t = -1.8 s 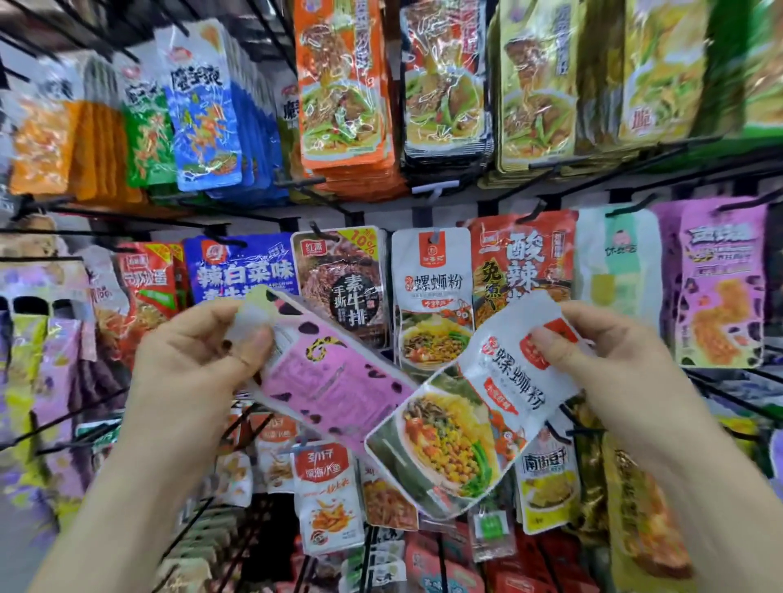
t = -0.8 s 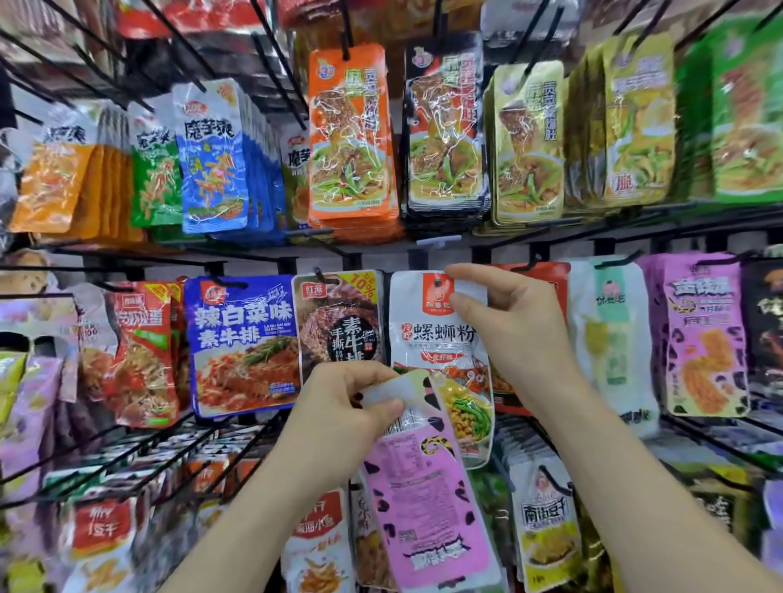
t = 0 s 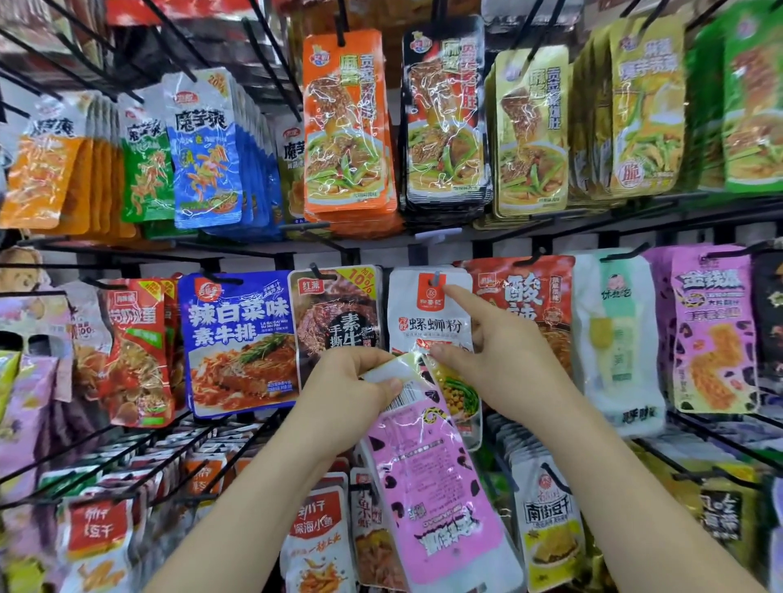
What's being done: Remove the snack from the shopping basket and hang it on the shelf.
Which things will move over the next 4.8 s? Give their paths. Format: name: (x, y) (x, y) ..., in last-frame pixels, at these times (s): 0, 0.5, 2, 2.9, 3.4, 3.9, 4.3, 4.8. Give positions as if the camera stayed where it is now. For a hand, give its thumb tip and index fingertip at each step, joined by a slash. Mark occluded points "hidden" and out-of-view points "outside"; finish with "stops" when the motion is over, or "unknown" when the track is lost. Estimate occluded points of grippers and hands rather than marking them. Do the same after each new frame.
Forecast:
pink snack packet: (426, 471) (396, 473) (545, 482) (739, 519) outside outside (745, 332) (716, 315)
white and green snack packet: (483, 565) (439, 573) (626, 565) outside outside outside outside outside
left hand: (398, 381)/(416, 379) (366, 385)/(381, 382) outside/(538, 564) (684, 390)/(657, 372) outside (779, 243)/(768, 225) (769, 296)/(721, 236) (709, 310)/(683, 249)
right hand: (426, 342)/(440, 274) (444, 332)/(457, 276) (573, 496)/(567, 472) outside outside outside outside outside

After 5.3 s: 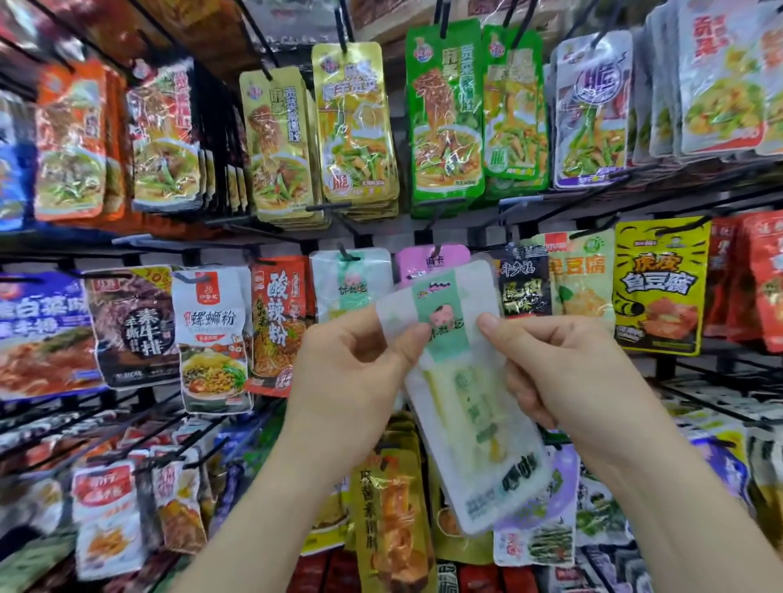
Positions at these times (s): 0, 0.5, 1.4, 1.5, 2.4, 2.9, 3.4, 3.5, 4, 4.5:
white and green snack packet: (462, 394) (420, 441) (337, 360) (338, 353) (334, 334) (286, 335) hidden hidden hidden hidden
left hand: (440, 330)/(453, 308) (393, 336)/(371, 278) (336, 287)/(335, 232) (340, 289)/(335, 233) (354, 349)/(340, 275) (316, 455)/(342, 439) unknown
right hand: (480, 313)/(475, 365) (409, 389)/(407, 299) (339, 317)/(354, 252) (343, 316)/(354, 252) (360, 326)/(377, 261) (404, 484)/(381, 484) unknown

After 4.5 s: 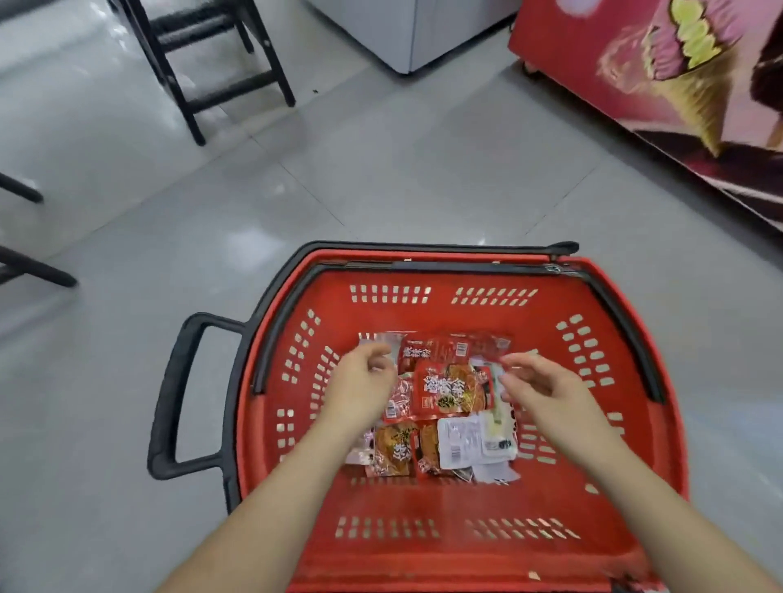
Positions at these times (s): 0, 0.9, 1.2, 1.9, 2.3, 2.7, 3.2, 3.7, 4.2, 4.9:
white and green snack packet: hidden hidden hidden (475, 376) (477, 364) (492, 358) (477, 361) hidden hidden hidden
red hot-and-sour noodle packet: (475, 347) (468, 365) (470, 370) (496, 372) (509, 383) (499, 386) (511, 399) hidden hidden hidden
white and green snack packet: (389, 346) (406, 363) (412, 359) (448, 347) (430, 343) (466, 393) (454, 305) hidden hidden hidden
left hand: (386, 366)/(388, 346) (389, 374)/(388, 356) (410, 368)/(388, 360) (435, 343)/(453, 327) (425, 330)/(432, 310) (495, 353)/(501, 310) (475, 322)/(494, 317) unknown
right hand: (504, 379)/(496, 364) (471, 372)/(474, 366) (473, 364)/(465, 335) (465, 365)/(463, 355) (490, 331)/(491, 336) (488, 316)/(510, 352) (493, 351)/(486, 350) unknown

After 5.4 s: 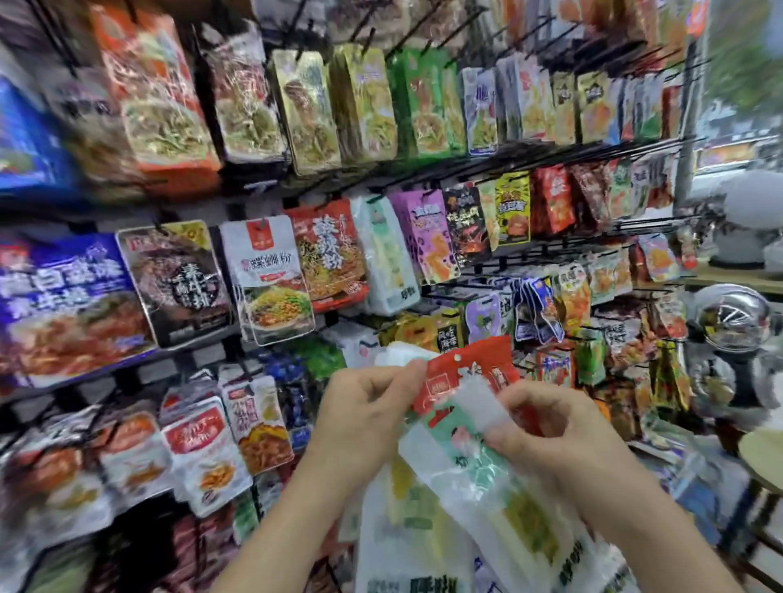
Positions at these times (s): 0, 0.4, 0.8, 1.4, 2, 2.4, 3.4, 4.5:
white and green snack packet: (508, 501) (444, 370) (471, 286) (409, 257) (397, 253) (387, 249) (386, 219) (386, 219)
red hot-and-sour noodle packet: (471, 369) (380, 340) (424, 350) (415, 316) (390, 322) (394, 321) (390, 265) (366, 320)
white and green snack packet: (410, 514) (363, 404) (369, 370) (375, 337) (345, 335) (358, 355) (346, 335) (328, 359)
left hand: (448, 360)/(423, 421) (377, 311)/(382, 308) (401, 301)/(420, 259) (392, 290)/(406, 228) (359, 288)/(363, 237) (357, 279)/(364, 255) (313, 290)/(338, 278) (334, 288)/(323, 287)
right hand: (484, 441)/(496, 440) (443, 330)/(448, 328) (460, 246)/(459, 224) (400, 213)/(387, 189) (393, 234)/(396, 204) (377, 249)/(378, 212) (389, 279)/(393, 231) (340, 268)/(353, 261)

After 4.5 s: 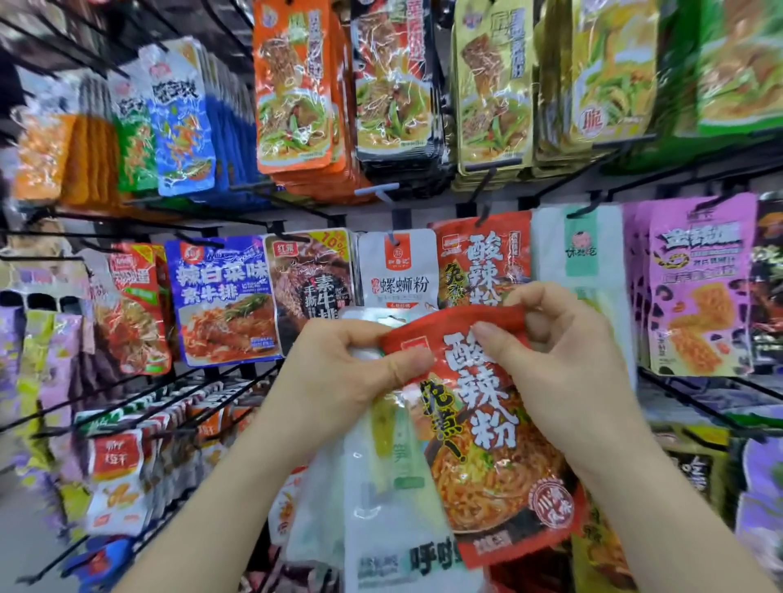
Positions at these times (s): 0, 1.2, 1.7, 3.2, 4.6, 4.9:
red hot-and-sour noodle packet: (483, 430) (494, 300) (493, 298) (479, 292) (478, 255) (478, 255)
white and green snack packet: (394, 477) (420, 426) (425, 441) (375, 390) (400, 380) (316, 381)
white and green snack packet: (318, 501) (344, 468) (344, 478) (299, 397) (473, 340) (494, 419)
left hand: (438, 361)/(432, 350) (449, 342)/(435, 352) (444, 335)/(434, 338) (430, 320)/(433, 231) (376, 315)/(346, 255) (307, 296)/(323, 257)
right hand: (468, 324)/(489, 320) (508, 206)/(530, 213) (506, 210)/(503, 205) (480, 268)/(488, 197) (465, 324)/(451, 320) (493, 332)/(482, 318)

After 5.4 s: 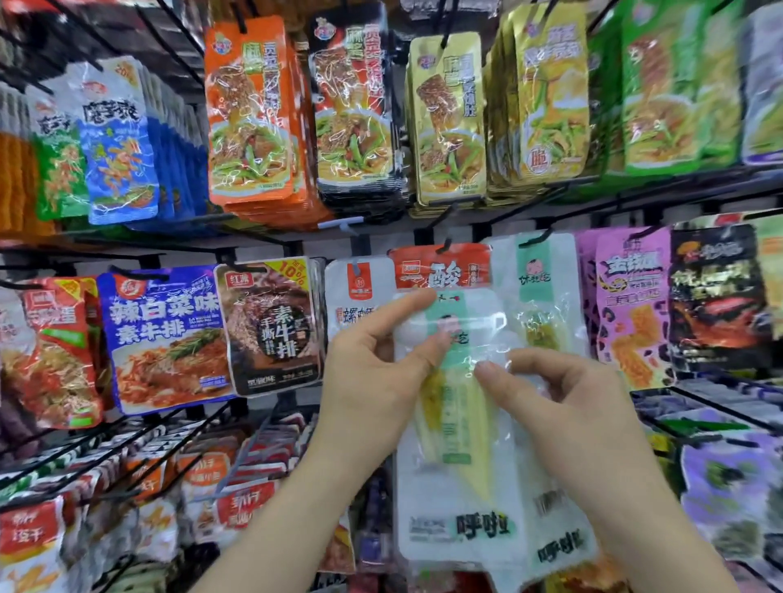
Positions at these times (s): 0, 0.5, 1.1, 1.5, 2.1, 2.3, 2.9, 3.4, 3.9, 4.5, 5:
white and green snack packet: (455, 428) (594, 339) (569, 336) (558, 321) (572, 263) (572, 263) (572, 263) (572, 263) (572, 263) hidden hidden
white and green snack packet: (548, 514) (692, 441) (672, 372) (692, 377) (704, 450) (634, 431) (647, 464) (584, 342) (577, 339) (547, 322) (546, 329)
left hand: (450, 332)/(438, 294) (554, 244)/(556, 212) (547, 303)/(530, 230) (547, 292)/(512, 223) (644, 322)/(631, 314) (601, 328)/(595, 311) (581, 312)/(584, 306) (559, 246)/(558, 211) (549, 308)/(529, 228) (554, 358)/(512, 275) (549, 366)/(520, 317)
right hand: (474, 366)/(485, 374) (610, 271)/(600, 286) (621, 290)/(610, 287) (695, 311)/(692, 298) (624, 319)/(586, 314) (638, 371)/(609, 336) (619, 387)/(624, 334) (583, 285)/(576, 232) (563, 318)/(566, 253) (547, 342)/(571, 254) (610, 368)/(588, 351)

